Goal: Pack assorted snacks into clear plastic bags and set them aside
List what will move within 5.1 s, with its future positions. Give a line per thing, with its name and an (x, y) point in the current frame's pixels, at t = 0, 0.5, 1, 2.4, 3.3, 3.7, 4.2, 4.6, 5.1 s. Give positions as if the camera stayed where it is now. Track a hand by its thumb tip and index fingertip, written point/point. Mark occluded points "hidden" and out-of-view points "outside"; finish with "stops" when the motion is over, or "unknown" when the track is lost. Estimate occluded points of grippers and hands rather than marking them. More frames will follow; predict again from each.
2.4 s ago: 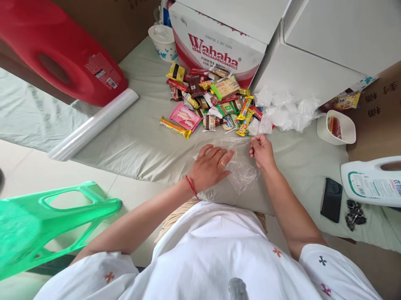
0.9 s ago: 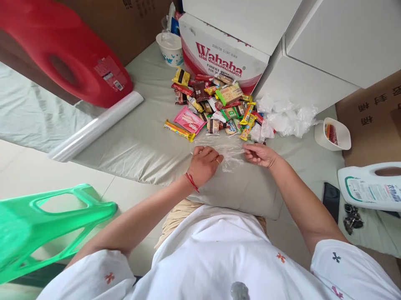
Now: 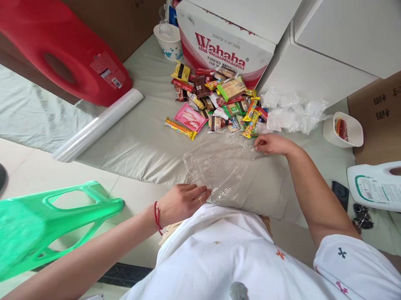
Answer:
clear plastic wrap sheet: (222, 167) (231, 168) (236, 169) (234, 169) (222, 169) (228, 171) (234, 161) (228, 159) (219, 159)
bunch of yellow and red snack bars: (252, 116) (252, 116) (253, 115) hidden (228, 170) (228, 170) (228, 170) (234, 166) (229, 165)
left hand: (205, 199)/(213, 195) (216, 166)/(220, 153) (214, 172)/(216, 156) (213, 170)/(212, 155) (196, 195)/(201, 183) (197, 181)/(201, 182) (216, 166)/(223, 160) (228, 174)/(238, 168) (229, 175)/(237, 171)
right hand: (256, 148)/(258, 147) (262, 174)/(254, 167) (251, 127)/(257, 125) unknown

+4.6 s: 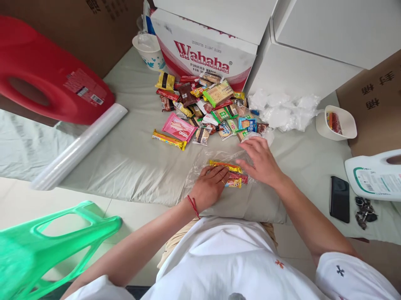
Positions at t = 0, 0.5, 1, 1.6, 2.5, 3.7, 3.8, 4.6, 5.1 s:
clear plastic wrap sheet: (222, 167) (206, 169) (222, 182) (215, 190) (241, 188) (226, 174) (226, 175) (225, 185) (226, 184)
bunch of yellow and red snack bars: (229, 173) (223, 173) (220, 177) (220, 182) (226, 179) (222, 171) (222, 172) (223, 180) (225, 180)
left hand: (224, 182)/(233, 175) (224, 183)/(233, 178) (206, 172)/(199, 145) (186, 187)/(191, 191) (218, 179)/(224, 180) (220, 180)/(226, 176) (218, 180)/(226, 174) (218, 179)/(223, 177) (225, 189)/(224, 169)
right hand: (238, 161)/(237, 149) (224, 167)/(220, 169) (221, 183)/(212, 180) (218, 195)/(211, 187) (223, 193)/(217, 187) (226, 172)/(223, 173) (224, 176)/(220, 172) (223, 192)/(218, 181) (236, 182)/(226, 172)

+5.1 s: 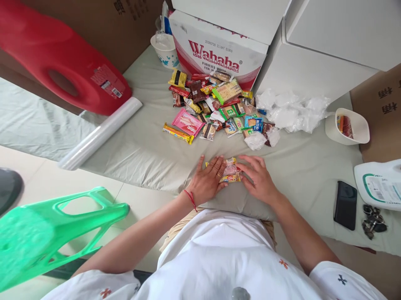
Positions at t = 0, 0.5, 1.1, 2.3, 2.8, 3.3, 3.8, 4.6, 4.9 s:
clear plastic wrap sheet: (227, 170) (226, 166) (219, 164) (345, 96) stops
bunch of yellow and red snack bars: (227, 170) (226, 166) (219, 164) (345, 96) stops
white plastic bowl: (348, 127) (348, 127) (348, 127) (348, 127) (347, 112) (348, 100) stops
clear plastic wrap sheet: (256, 141) (256, 141) (256, 141) (256, 141) (256, 141) (256, 141) (250, 161) (232, 171) (230, 169)
small crumpled plastic wad: (274, 137) (274, 137) (274, 137) (274, 137) (274, 137) (274, 137) (274, 137) (287, 144) (312, 86)
left hand: (227, 183)/(227, 164) (225, 167)/(224, 165) (222, 149)/(217, 143) (193, 175)/(191, 173) (200, 179)/(203, 178) (216, 173)/(219, 172) (238, 157)/(235, 150) (225, 164)/(223, 170) (222, 165)/(219, 169)
right hand: (238, 177)/(229, 166) (229, 167)/(223, 160) (226, 166)/(221, 167) (367, 135)/(361, 138) (376, 123)/(348, 123) (260, 147)/(257, 142) (248, 160)/(248, 162) (289, 146)/(287, 142) (311, 95)/(311, 90)

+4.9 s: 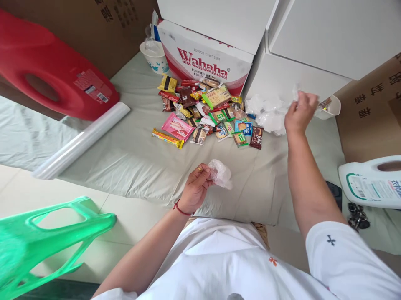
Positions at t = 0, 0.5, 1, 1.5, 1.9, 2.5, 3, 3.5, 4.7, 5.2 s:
clear plastic wrap sheet: (220, 173) (217, 166) (220, 163) (226, 158) (232, 166) (222, 170) (224, 178) (228, 171) (244, 177) (226, 178)
left hand: (211, 170)/(210, 173) (213, 161)/(209, 165) (207, 158)/(203, 163) (226, 172)/(219, 166) (237, 181)/(230, 165) (184, 152)/(187, 158) (202, 165)/(203, 167) (204, 152)/(203, 165) (225, 168)/(229, 156) (204, 168)/(205, 153)
right hand: (296, 102)/(296, 97) (223, 175)/(222, 173) (233, 166)/(232, 158) (233, 164)/(233, 166) (232, 168)/(232, 171) (256, 180)/(257, 181) (211, 161)/(211, 147) (211, 159)/(206, 157) (259, 221)/(246, 217) (240, 169)/(236, 166)

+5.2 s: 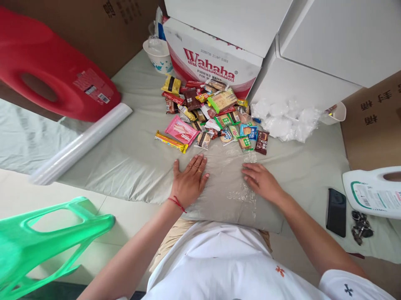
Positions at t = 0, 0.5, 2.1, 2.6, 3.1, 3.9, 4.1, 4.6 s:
clear plastic wrap sheet: (231, 183) (228, 177) (221, 191) (221, 193) (226, 188) (221, 181) (220, 173) (223, 168)
green and yellow cracker packet: (222, 100) (220, 100) (219, 179) (219, 179) (219, 179) (219, 179) hidden hidden
pink wafer packet: (182, 131) (182, 131) (171, 136) (183, 125) (198, 143) (223, 171) stops
left hand: (209, 173)/(210, 157) (206, 173)/(208, 158) (201, 170)/(202, 156) (201, 170)/(203, 157) (200, 170)/(202, 158) (185, 204)/(190, 205) (188, 171)/(189, 175) (220, 177)/(227, 171)
right hand: (245, 175)/(240, 171) (228, 109)/(220, 94) (166, 139)/(179, 132) (186, 128)/(190, 129) unknown

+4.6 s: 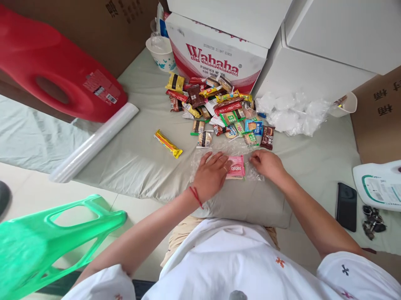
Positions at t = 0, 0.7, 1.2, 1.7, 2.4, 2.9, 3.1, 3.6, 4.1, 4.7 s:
clear plastic wrap sheet: (229, 164) (229, 165) (229, 170) (227, 171) (227, 172) (240, 168) (239, 168) (239, 169) (238, 169) (228, 167)
left hand: (226, 173)/(233, 166) (228, 167)/(232, 162) (220, 177)/(226, 178) (199, 164)/(202, 167) (200, 177)/(197, 177) (226, 167)/(231, 170) (227, 172)/(234, 167) (230, 174)/(236, 165) (232, 174)/(237, 166) (230, 180)/(232, 167)
right hand: (250, 156)/(251, 159) (223, 148)/(223, 145) (226, 177)/(218, 173) (226, 177)/(216, 174) (223, 188)/(218, 181) (226, 191)/(221, 185) (248, 185)/(240, 182) (251, 162)/(255, 160) (251, 164)/(250, 170) (226, 175)/(224, 160)

